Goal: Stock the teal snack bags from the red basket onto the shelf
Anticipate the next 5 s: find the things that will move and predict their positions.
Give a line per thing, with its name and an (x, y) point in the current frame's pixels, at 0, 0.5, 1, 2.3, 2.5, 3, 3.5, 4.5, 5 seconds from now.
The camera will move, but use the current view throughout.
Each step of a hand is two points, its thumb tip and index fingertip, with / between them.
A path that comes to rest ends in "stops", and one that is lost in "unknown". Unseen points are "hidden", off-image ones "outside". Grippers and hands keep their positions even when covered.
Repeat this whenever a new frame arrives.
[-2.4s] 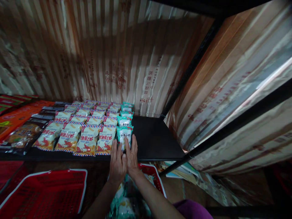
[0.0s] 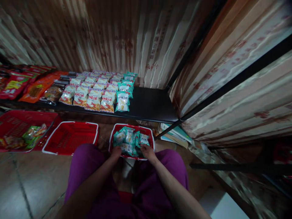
teal snack bag: (129, 149) (133, 145) (135, 142) (132, 147) (131, 146) stops
left hand: (124, 146)/(122, 144) (128, 133)/(127, 133) (130, 134)/(129, 133) (129, 153)/(130, 150) (128, 152)/(127, 149) (125, 149)/(127, 148) (129, 153)/(127, 147) (127, 149)/(129, 147) (128, 148)/(128, 146)
right hand: (140, 147)/(138, 146) (136, 142)/(135, 141) (136, 138)/(135, 138) (140, 150)/(139, 148) (136, 152)/(135, 151) stops

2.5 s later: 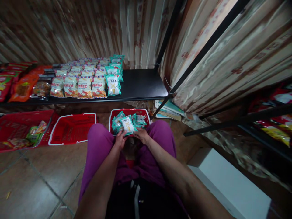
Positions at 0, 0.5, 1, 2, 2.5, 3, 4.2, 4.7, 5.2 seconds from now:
left hand: (126, 131)/(126, 129) (124, 129)/(125, 128) (127, 131)/(125, 127) (125, 128)/(127, 127) (126, 127)/(125, 126) (121, 120)/(122, 120) (120, 118)/(120, 119) (117, 118)/(118, 119) (118, 115)/(117, 114)

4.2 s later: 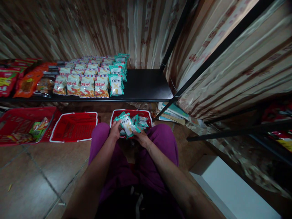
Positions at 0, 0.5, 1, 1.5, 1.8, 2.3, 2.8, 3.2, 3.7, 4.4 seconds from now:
teal snack bag: (128, 126) (128, 125) (128, 125) (128, 125) (128, 125) (130, 122) (132, 121) (133, 119) (134, 113) (135, 114)
left hand: (121, 119)/(121, 120) (119, 119)/(120, 120) (120, 116)/(119, 115) (124, 115)/(123, 115) (121, 114)/(122, 115) (125, 111)/(123, 113) (128, 109)/(126, 109) (129, 105)/(127, 107) (128, 106)/(129, 107) (126, 104)/(127, 106)
right hand: (132, 131)/(134, 128) (135, 129)/(135, 129) (135, 128)/(136, 130) (137, 128)/(137, 129) (136, 127)/(136, 129) (140, 124)/(139, 128) (141, 125)/(140, 126) (142, 123)/(141, 124) (142, 124)/(140, 119) (142, 128)/(138, 126)

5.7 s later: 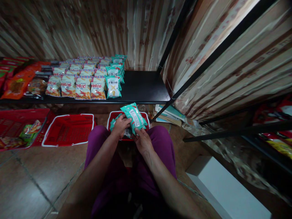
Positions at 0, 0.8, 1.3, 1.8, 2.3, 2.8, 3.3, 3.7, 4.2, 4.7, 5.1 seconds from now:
teal snack bag: (134, 117) (132, 122) (133, 126) (134, 124) (132, 119) (133, 120) (130, 119) (128, 119) (130, 118) (134, 117) (136, 106)
left hand: (133, 119)/(129, 115) (131, 124)/(130, 118) (132, 127)/(131, 120) (131, 125)/(131, 122) (133, 129)/(131, 127) (138, 131)/(134, 126) (136, 129)/(133, 129) (129, 131)/(129, 127) (124, 131)/(126, 120) unknown
right hand: (135, 128)/(138, 127) (145, 122)/(143, 121) (139, 116)/(139, 117) (138, 113)/(139, 115) (139, 111)/(142, 116) (140, 111)/(143, 115) (138, 117)/(141, 112) (136, 118)/(133, 116) (133, 122)/(130, 121) (137, 121)/(135, 118) (139, 110)/(137, 108)

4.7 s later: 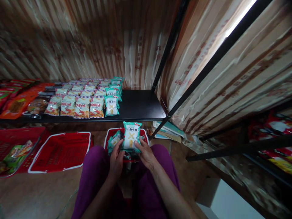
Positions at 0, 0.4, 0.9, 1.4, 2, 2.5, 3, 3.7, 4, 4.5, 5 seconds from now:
teal snack bag: (131, 136) (133, 123) (131, 113) (132, 100) (132, 90) (130, 87) (129, 86) stops
right hand: (134, 141)/(133, 137) (136, 129)/(134, 126) (133, 119)/(132, 117) (134, 104)/(133, 105) (134, 94)/(134, 92) (132, 90)/(132, 88) stops

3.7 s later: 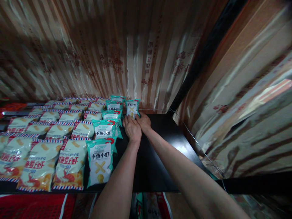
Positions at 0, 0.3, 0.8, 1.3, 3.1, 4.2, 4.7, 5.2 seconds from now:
left hand: (132, 119)/(130, 115) (132, 118)/(130, 115) (133, 118)/(131, 114) (133, 119)/(132, 115) outside/(129, 217) outside outside outside
right hand: (136, 115)/(136, 113) (136, 115)/(136, 114) (136, 116)/(137, 113) (136, 117)/(138, 113) outside outside outside outside

